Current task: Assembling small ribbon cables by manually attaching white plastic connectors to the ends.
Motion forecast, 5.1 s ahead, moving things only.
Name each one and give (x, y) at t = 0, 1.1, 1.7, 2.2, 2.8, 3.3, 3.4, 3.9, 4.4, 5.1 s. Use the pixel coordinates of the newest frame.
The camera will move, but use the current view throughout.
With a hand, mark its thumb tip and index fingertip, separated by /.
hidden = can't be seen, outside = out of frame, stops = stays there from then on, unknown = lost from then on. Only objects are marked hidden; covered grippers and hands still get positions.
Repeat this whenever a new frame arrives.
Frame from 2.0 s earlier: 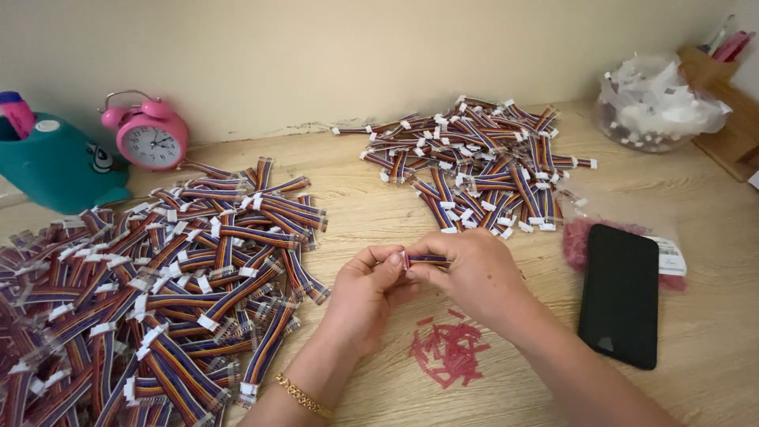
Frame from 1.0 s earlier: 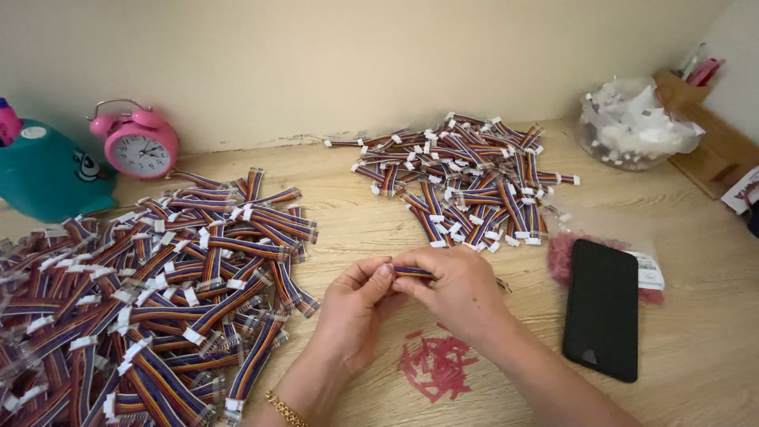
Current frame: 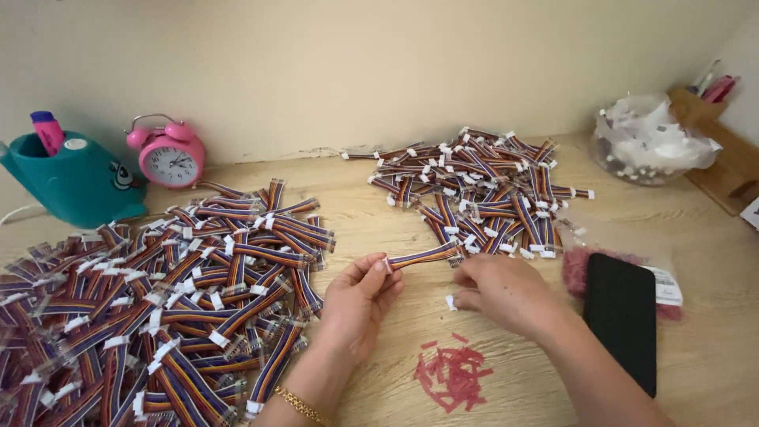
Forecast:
multicolored ribbon cable with white connector: (422, 256) (413, 279) (407, 276) (309, 231) (302, 233) stops
curved ribbon cable with white connector: (458, 301) (437, 282) (435, 283) (466, 290) stops
multicolored ribbon cable with white connector: hidden hidden hidden hidden hidden (435, 232) (418, 263) (386, 266) (385, 269) (389, 273)
left hand: (383, 266)/(384, 259) (411, 279)/(412, 276) (407, 276)/(408, 270) (287, 221)/(288, 209) (398, 271)/(402, 252) (415, 273)/(407, 236) (419, 270)/(414, 234) (361, 250)/(359, 225) (365, 258)/(362, 237) (367, 261)/(366, 240)
right hand: (454, 303)/(459, 287) (432, 284)/(437, 293) (425, 281)/(427, 290) (467, 294)/(463, 302) (446, 228)/(447, 228) (438, 231)/(435, 229) (418, 266)/(425, 261) (458, 342)/(467, 338) (459, 332)/(467, 337) (456, 326)/(443, 321)

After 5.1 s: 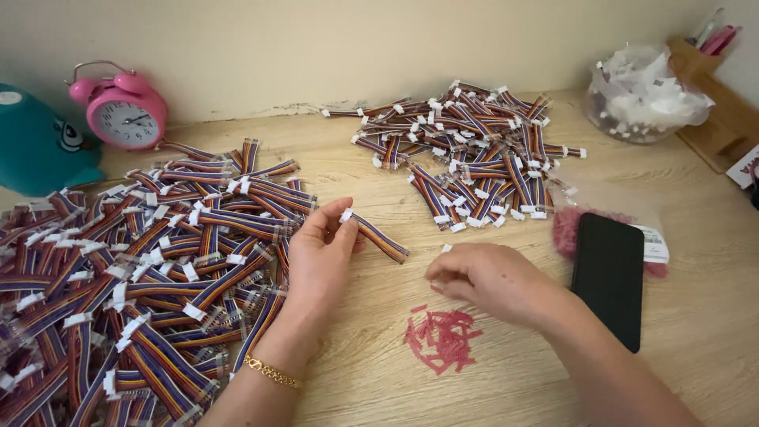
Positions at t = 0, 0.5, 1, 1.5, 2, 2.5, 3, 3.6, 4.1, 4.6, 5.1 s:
multicolored ribbon cable with white connector: (376, 236) (380, 240) (382, 244) (386, 222) (424, 242) (417, 244) (423, 245) (419, 245) (432, 253) (430, 259) (430, 259)
left hand: (352, 224)/(350, 202) (355, 228)/(352, 204) (359, 228)/(357, 206) (358, 230)/(351, 217) (423, 256)/(422, 244) (403, 249)/(406, 247) (412, 249)/(416, 241) (413, 246)/(419, 252) (414, 246)/(421, 259) (405, 252)/(399, 232) (402, 251)/(405, 249)
right hand: (445, 287)/(432, 283) (441, 284)/(436, 287) (436, 303)/(441, 294) (431, 257)/(426, 250) (430, 246)/(429, 239) (426, 245)/(425, 241) (433, 238)/(429, 248) (425, 260)/(423, 232) (419, 259)/(420, 241) (418, 269)/(420, 249) (414, 270)/(415, 247)

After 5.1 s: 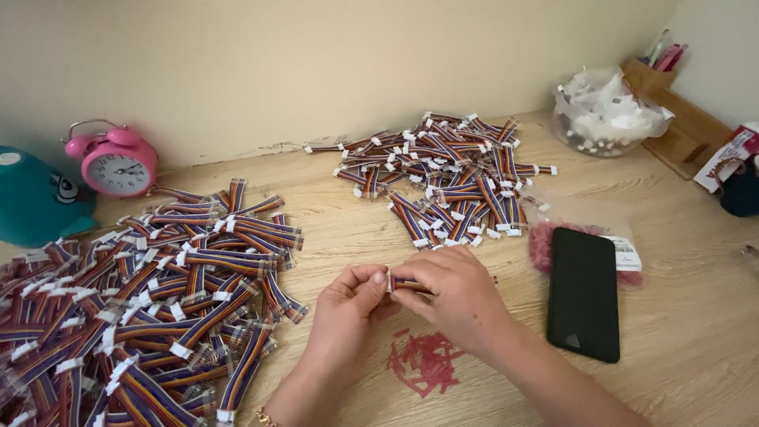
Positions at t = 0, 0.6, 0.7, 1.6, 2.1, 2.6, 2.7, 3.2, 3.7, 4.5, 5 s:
curved ribbon cable with white connector: (490, 280) (490, 280) (490, 280) (429, 280) (411, 281) (420, 286) (420, 286) (419, 283) (417, 289) (445, 286) (445, 286)
multicolored ribbon cable with white connector: (409, 283) (407, 287) (410, 287) (382, 249) (393, 265) (391, 285) (391, 285) (387, 279) (386, 286) (217, 249) (217, 249)
small red plastic strip: (391, 282) hidden hidden (351, 261) (374, 268) hidden hidden hidden hidden hidden hidden
left hand: (382, 277)/(385, 275) (382, 279)/(382, 281) (386, 278)/(385, 277) (343, 259)/(346, 246) (368, 267)/(373, 252) (388, 281)/(395, 270) (389, 281)/(396, 271) (385, 275)/(392, 264) (384, 277)/(392, 268) (298, 233)/(291, 210) (378, 288)/(385, 272)
right hand: (393, 295)/(392, 272) (387, 293)/(384, 274) (390, 292)/(387, 272) (440, 286)/(446, 287) (417, 279)/(411, 276) (408, 284)/(413, 290) (412, 283)/(413, 290) (406, 280)/(410, 287) (402, 286)/(406, 292) (430, 236)/(437, 225) (428, 234)/(439, 223)

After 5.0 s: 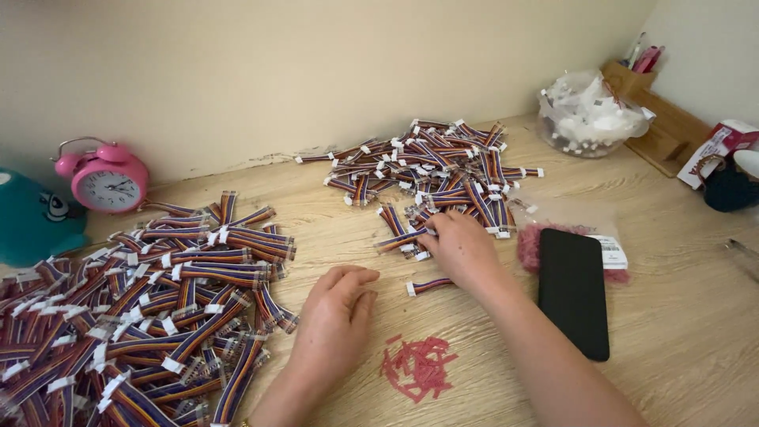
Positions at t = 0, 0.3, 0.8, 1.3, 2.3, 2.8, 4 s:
multicolored ribbon cable with white connector: (406, 240) (403, 240) (387, 222) (391, 252) (377, 254) (374, 255) (376, 275)
left hand: (368, 293)/(375, 277) (367, 293)/(373, 277) (370, 283)/(368, 257) (357, 275)/(358, 263) (345, 269)/(345, 259) (342, 273)/(343, 263) (351, 272)/(349, 258)
right hand: (417, 238)/(428, 227) (421, 237)/(423, 225) (385, 258)/(389, 262) (402, 238)/(393, 236) (392, 335)/(396, 330) (390, 319)/(393, 326) (367, 285)/(357, 242)

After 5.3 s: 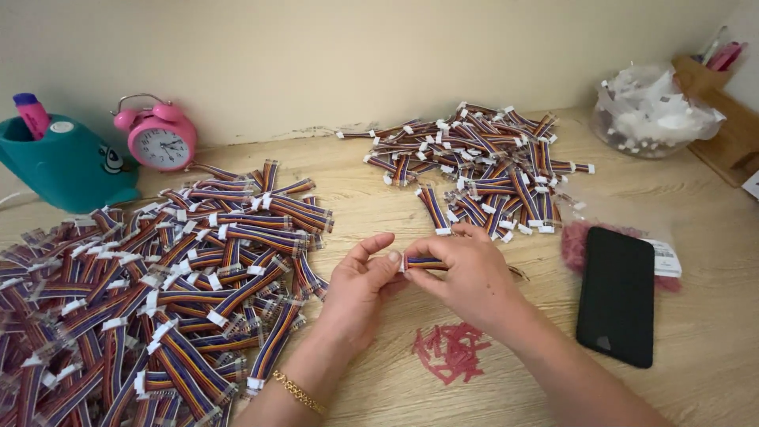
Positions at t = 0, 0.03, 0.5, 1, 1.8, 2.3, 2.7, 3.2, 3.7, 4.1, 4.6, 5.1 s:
curved ribbon cable with white connector: (517, 272) (517, 272) (517, 272) (517, 272) (449, 275) (434, 262) (429, 266) (435, 259) (436, 273) (480, 289) stops
multicolored ribbon cable with white connector: (426, 263) (426, 264) (420, 261) (421, 259) (415, 240) (405, 260) (405, 264) (403, 257) (392, 228) (224, 194) (221, 196) hidden
multicolored ribbon cable with white connector: hidden hidden hidden hidden hidden hidden hidden hidden hidden hidden (439, 226) (398, 256)
small red plastic strip: (404, 263) (404, 264) hidden hidden (385, 243) hidden hidden hidden hidden hidden hidden hidden
left hand: (398, 258)/(390, 239) (398, 257)/(391, 240) (395, 252)/(397, 243) (402, 258)/(403, 244) (378, 248)/(378, 232) (403, 264)/(407, 246) (405, 265)/(411, 255) (400, 261)/(408, 249) (358, 234)/(362, 217) (208, 200)/(198, 185) (405, 260)/(407, 229) (380, 236)/(378, 212)
right hand: (406, 272)/(406, 258) (406, 272)/(405, 258) (406, 267)/(399, 252) (410, 267)/(402, 253) (451, 280)/(453, 276) (430, 260)/(430, 267) (424, 264)/(433, 276) (424, 257)/(431, 272) (439, 283)/(436, 288) (458, 235)/(451, 227) (439, 235)/(436, 229) (422, 284)/(418, 288)

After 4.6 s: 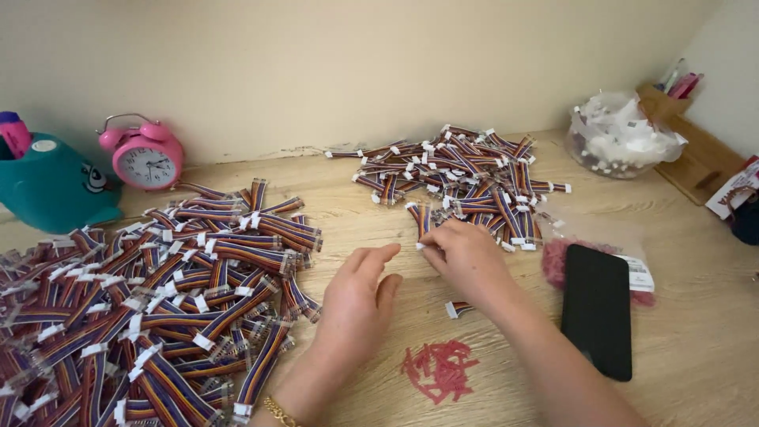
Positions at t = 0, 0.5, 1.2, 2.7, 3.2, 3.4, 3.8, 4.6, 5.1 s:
multicolored ribbon cable with white connector: (427, 243) (389, 274) (387, 261) (400, 282) (420, 274) stops
left hand: (395, 277)/(396, 247) (370, 253)/(369, 230) (358, 254)/(357, 239) (400, 275)/(406, 280) (390, 275)/(387, 258) (391, 277)/(385, 259) (393, 280)/(386, 258) (389, 278)/(379, 259) (389, 278)/(379, 260)
right hand: (427, 252)/(424, 246) (413, 301)/(408, 305) (412, 331)/(420, 333) (405, 294)/(392, 271) (410, 280)/(407, 265) (402, 287)/(405, 271) (401, 292)/(401, 273) stops

